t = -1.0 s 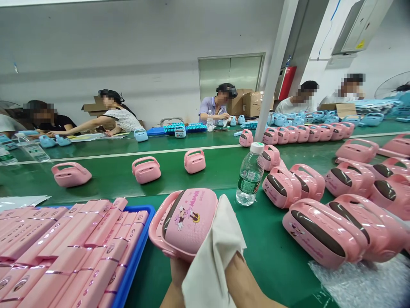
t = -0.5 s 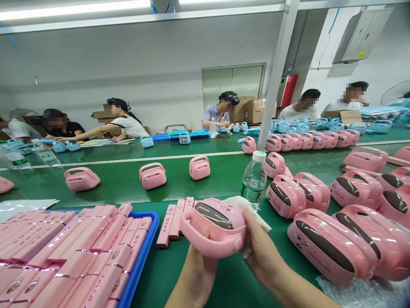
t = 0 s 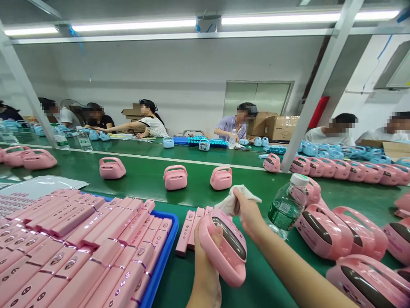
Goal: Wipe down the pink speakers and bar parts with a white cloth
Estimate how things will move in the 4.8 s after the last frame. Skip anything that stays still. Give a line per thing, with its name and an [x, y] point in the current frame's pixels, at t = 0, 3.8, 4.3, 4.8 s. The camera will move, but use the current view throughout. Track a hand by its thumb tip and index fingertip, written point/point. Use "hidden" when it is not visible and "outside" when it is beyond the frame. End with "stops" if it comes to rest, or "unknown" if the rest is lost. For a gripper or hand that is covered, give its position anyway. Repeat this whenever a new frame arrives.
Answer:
white cloth: [236, 199] [240, 199] [274, 209] [331, 259]
pink speaker with handle: [221, 178] [221, 178] [238, 205] [287, 282]
right hand: [231, 188]/[229, 189] [232, 188]/[234, 185] [266, 186]/[279, 203] [307, 247]/[305, 266]

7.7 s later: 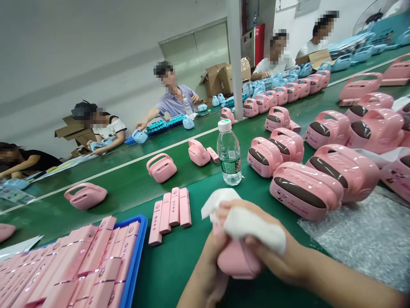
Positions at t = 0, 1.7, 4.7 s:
white cloth: [240, 218] [254, 224] [230, 180]
pink speaker with handle: [236, 248] [210, 224] hidden
left hand: [220, 227]/[234, 213] [175, 227]/[217, 209] unknown
right hand: [238, 243]/[216, 220] [242, 232]/[234, 198] [213, 189]/[212, 184]

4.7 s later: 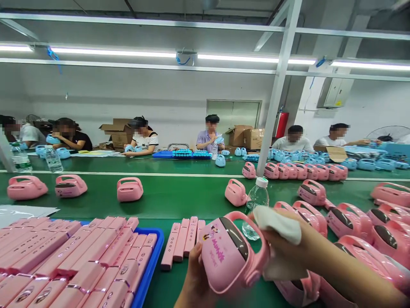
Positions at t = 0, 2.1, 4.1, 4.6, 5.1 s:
white cloth: [277, 225] [233, 231] [299, 168] [291, 168] [281, 189]
pink speaker with handle: hidden [212, 235] [224, 238] [218, 235] [219, 237]
clear bottle with green label: [256, 208] [256, 208] [256, 208] [257, 190] [255, 179]
right hand: [261, 227]/[257, 223] [232, 256]/[218, 239] [287, 163]/[287, 165] [279, 163]/[277, 161] [268, 166]/[265, 164]

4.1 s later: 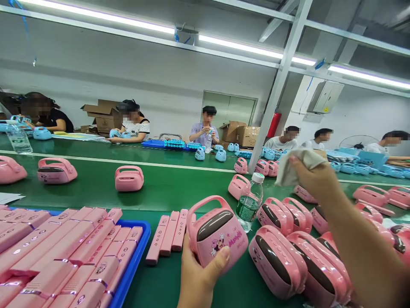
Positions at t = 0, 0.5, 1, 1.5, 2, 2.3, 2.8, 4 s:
white cloth: [298, 165] [287, 165] [275, 186] [270, 164] [249, 167] [243, 184] [247, 216] [261, 224]
pink speaker with handle: [218, 235] [211, 232] [212, 234] [206, 230] [210, 230] [214, 231] [220, 237] [237, 252]
clear bottle with green label: [249, 203] [252, 186] [252, 174] [243, 196] [240, 201] [243, 190] stops
left hand: [227, 245]/[197, 217] [218, 238]/[194, 217] [218, 241]/[196, 218] [212, 235]/[191, 216] [217, 239]/[189, 215] [222, 243]/[198, 217] [227, 250]/[212, 217] [239, 269]/[225, 222]
right hand: [286, 159]/[286, 162] [275, 159]/[273, 158] [264, 162]/[261, 160] [256, 164]/[258, 161] [246, 162]/[246, 163] [235, 189]/[237, 193] [240, 224]/[235, 209] [261, 232]/[249, 218]

